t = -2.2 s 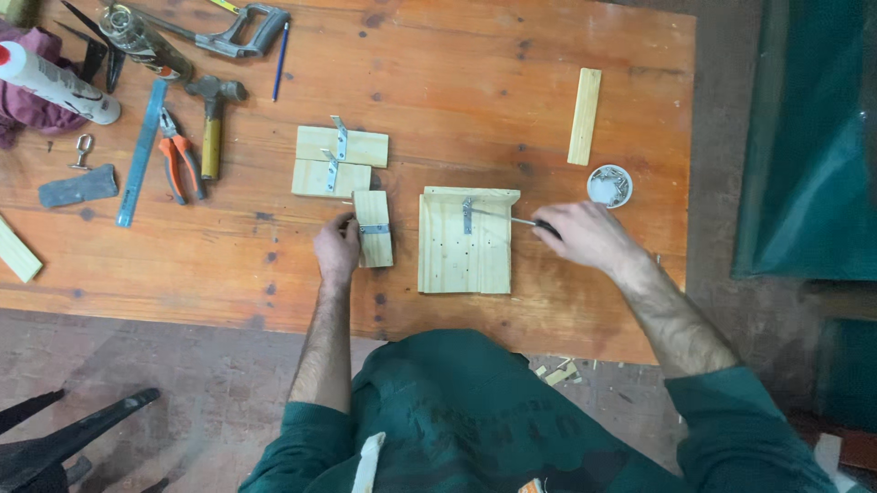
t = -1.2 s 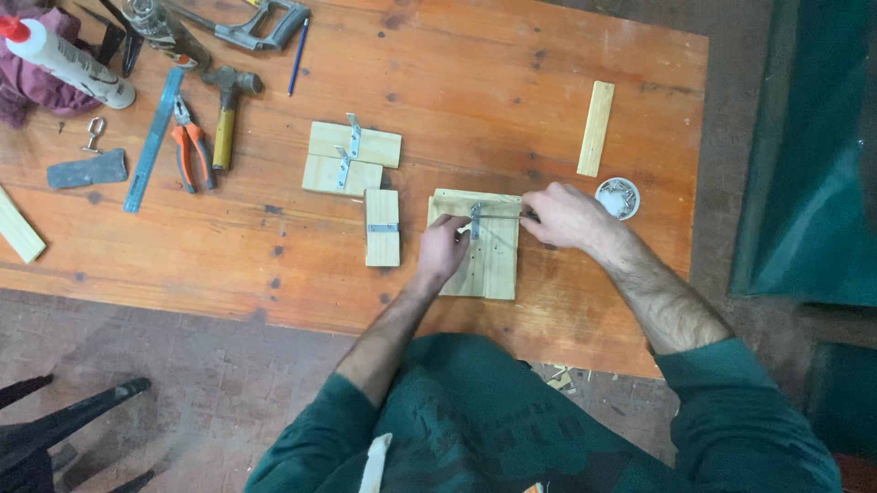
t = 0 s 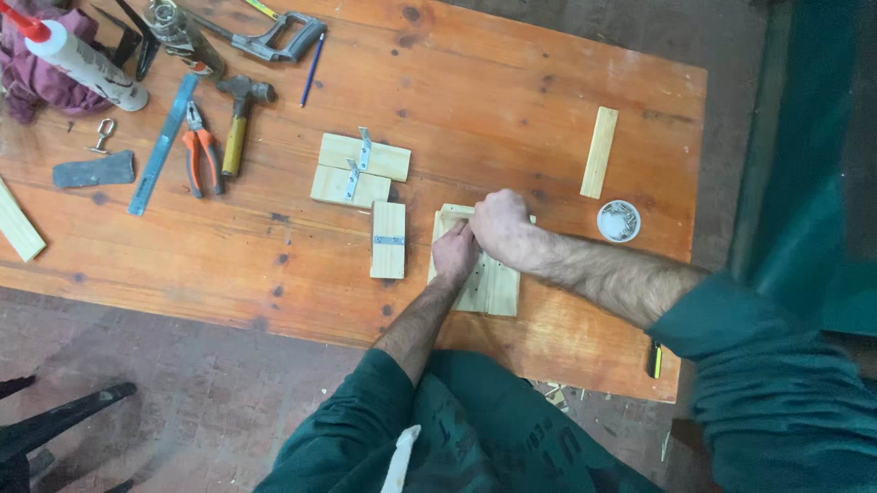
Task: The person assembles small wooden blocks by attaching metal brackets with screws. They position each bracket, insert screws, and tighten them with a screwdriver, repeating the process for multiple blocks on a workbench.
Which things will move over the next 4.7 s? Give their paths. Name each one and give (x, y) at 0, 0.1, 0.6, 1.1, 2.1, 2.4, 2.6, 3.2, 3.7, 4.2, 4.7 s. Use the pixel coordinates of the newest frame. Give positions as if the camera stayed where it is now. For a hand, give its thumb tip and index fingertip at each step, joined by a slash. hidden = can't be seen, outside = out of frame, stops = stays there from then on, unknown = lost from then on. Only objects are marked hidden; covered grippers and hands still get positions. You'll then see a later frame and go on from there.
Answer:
black-handled screwdriver: hidden hidden hidden hidden hidden hidden hidden hidden (531, 228) (470, 223) (503, 231)
left hand: (476, 234)/(475, 234) (476, 234)/(474, 234) (478, 243)/(476, 241) (484, 240)/(480, 230) (475, 247)/(473, 249) (478, 247)/(473, 237) (478, 250)/(474, 236) (478, 245)/(476, 240) (378, 253)/(376, 235) (395, 250)/(364, 237) (396, 239)/(383, 238)
right hand: (488, 224)/(491, 230) (480, 219)/(482, 226) (479, 219)/(480, 226) (483, 210)/(485, 215) (476, 222)/(475, 231) (483, 220)/(481, 227) (479, 222)/(480, 223) (491, 223)/(492, 224) (533, 255)/(539, 230) (493, 231)/(498, 221) (510, 240)/(529, 235)

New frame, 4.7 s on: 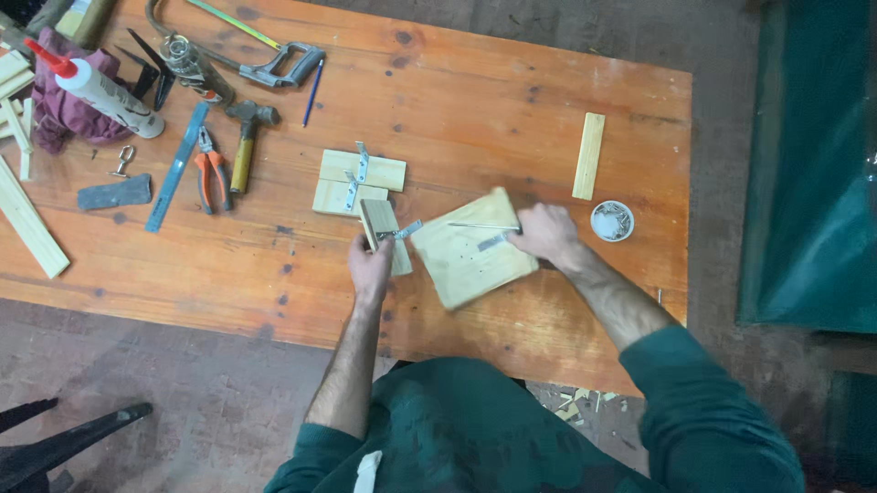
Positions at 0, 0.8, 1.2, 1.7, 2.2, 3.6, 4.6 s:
black-handled screwdriver: (499, 227) (530, 219) (532, 253) (513, 240) (491, 231) (495, 227) (596, 248)
square wooden base with bracket: (474, 249) (479, 246) (487, 258) (493, 260) (488, 263) (488, 260) (507, 259)
small wooden block with bracket: (382, 236) (409, 249) (431, 229) (453, 234) (454, 234) (454, 232) (487, 223)
left hand: (395, 239)/(384, 239) (424, 251)/(410, 254) (440, 234)/(427, 219) (456, 248)/(444, 237) (458, 250)/(445, 234) (458, 250)/(447, 236) (536, 234)/(532, 218)
right hand: (506, 235)/(524, 230) (533, 231)/(536, 229) (528, 273)/(526, 281) (510, 250)/(507, 251) (482, 252)/(493, 250) (485, 253)/(493, 249) (588, 264)/(588, 263)

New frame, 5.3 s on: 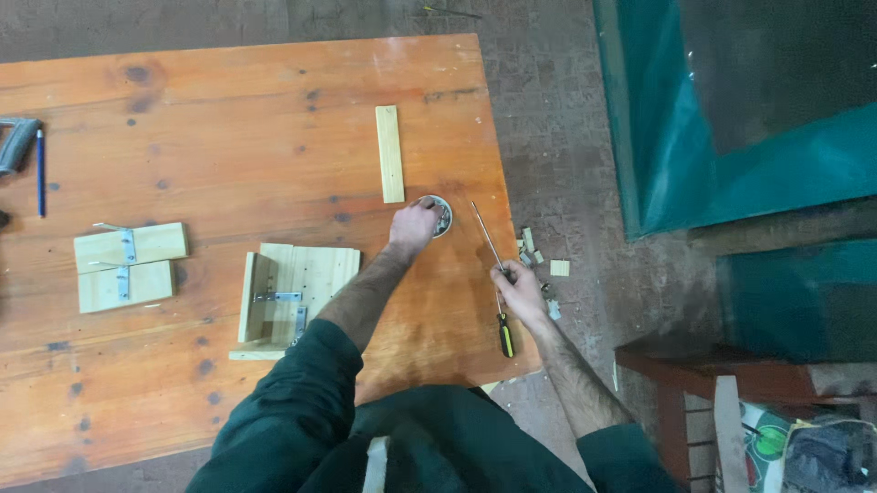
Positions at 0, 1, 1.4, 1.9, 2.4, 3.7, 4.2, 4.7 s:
black-handled screwdriver: (497, 256) (419, 262) (391, 279) (388, 296) (349, 314) (285, 292) hidden hidden
square wooden base with bracket: (304, 300) (304, 300) (304, 300) (304, 300) (304, 300) (302, 316) (297, 319) (295, 321)
small wooden block with bracket: (251, 296) (251, 296) (251, 296) (251, 296) (251, 296) (216, 284) (202, 288) (198, 289)
left hand: (433, 217)/(439, 216) (321, 265)/(324, 256) (321, 291)/(317, 287) (318, 288)/(319, 283) (305, 279)/(306, 282) (309, 278)/(312, 278) (301, 284)/(302, 280) (303, 286)/(300, 277)
right hand: (494, 271)/(490, 271) (430, 279)/(419, 270) (403, 295)/(394, 278) (398, 314)/(392, 295) (369, 326)/(366, 312) (296, 291)/(299, 296) (291, 276)/(295, 271) (280, 281)/(282, 280)

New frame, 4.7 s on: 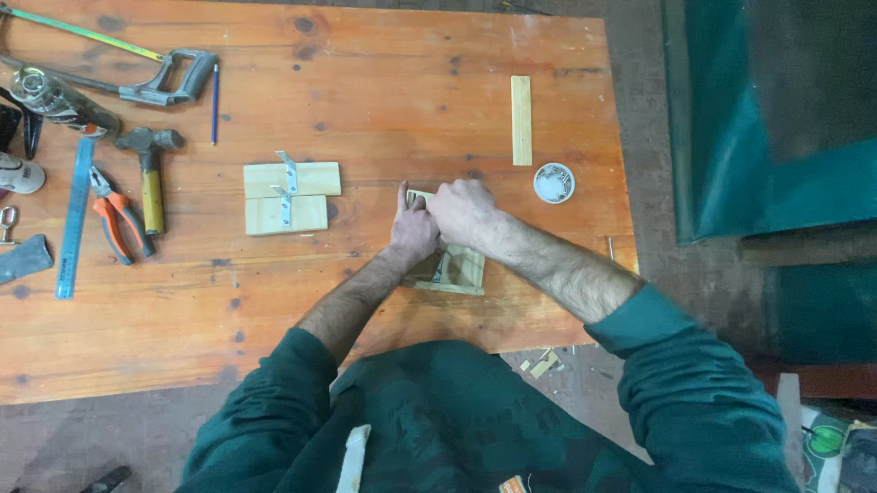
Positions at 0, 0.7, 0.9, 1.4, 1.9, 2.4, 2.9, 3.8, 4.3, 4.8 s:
right hand: (445, 215)/(444, 215) (444, 214)/(446, 217) (448, 224)/(446, 222) (439, 220)/(440, 222) (446, 226)/(443, 217) (450, 225)/(452, 217) (441, 220)/(441, 217) (437, 217)/(441, 226) (440, 222)/(441, 228) (427, 219)/(431, 227)

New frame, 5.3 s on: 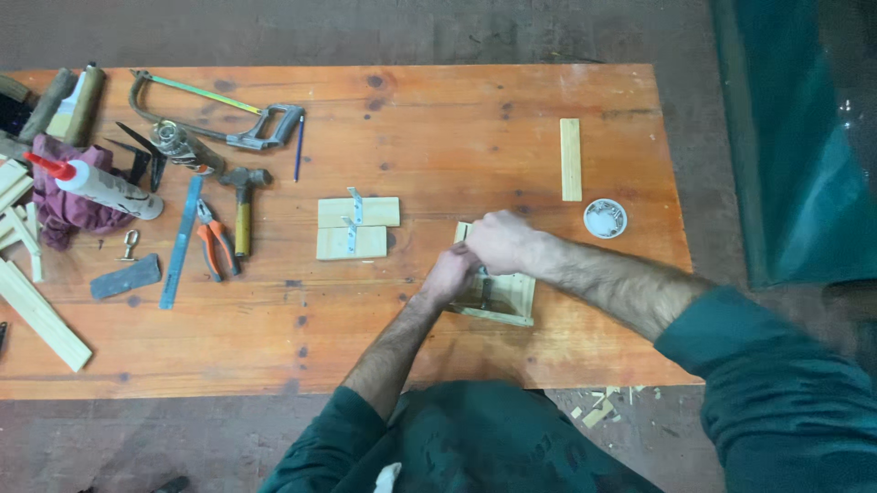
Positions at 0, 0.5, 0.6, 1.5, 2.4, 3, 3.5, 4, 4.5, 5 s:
black-handled screwdriver: hidden hidden hidden hidden (748, 221) (676, 213) (595, 240) (583, 254) (572, 253) (569, 252)
left hand: (477, 267)/(478, 264) (482, 263)/(483, 266) (479, 265)/(480, 266) (489, 257)/(491, 245) (598, 221)/(599, 217) (535, 234)/(535, 230) (480, 261)/(473, 260) (473, 256)/(470, 258) stops
right hand: (483, 252)/(484, 256) (486, 251)/(489, 254) (475, 248)/(477, 249) (500, 235)/(501, 241) (763, 219)/(759, 218) (688, 213)/(684, 210) (613, 242)/(611, 235) (602, 259)/(605, 251) (592, 259)/(593, 252) (588, 258)/(590, 250)

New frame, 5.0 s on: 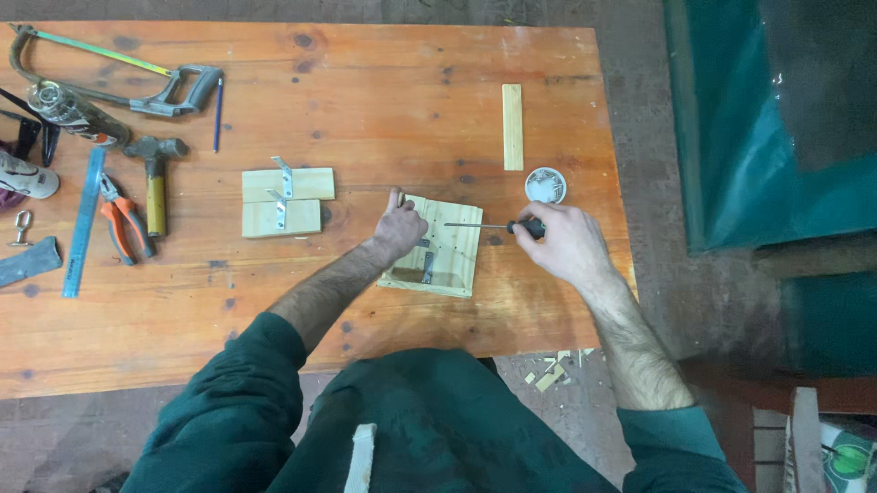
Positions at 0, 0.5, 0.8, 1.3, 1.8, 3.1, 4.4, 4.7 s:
black-handled screwdriver: (500, 226) (494, 230) (491, 231) (450, 230) (440, 226) hidden (437, 204) (430, 209)
left hand: (411, 229)/(413, 235) (404, 232)/(414, 234) (403, 230)/(412, 232) (412, 225)/(418, 226) (412, 225)/(425, 215) (407, 230)/(417, 215) (419, 255)/(418, 247) (458, 262)/(426, 246)
right hand: (519, 231)/(521, 223) (511, 233)/(512, 225) (508, 233)/(509, 226) (461, 236)/(464, 225) (448, 232)/(447, 222) (420, 226)/(423, 219) (440, 202)/(445, 195) (438, 211)/(439, 200)

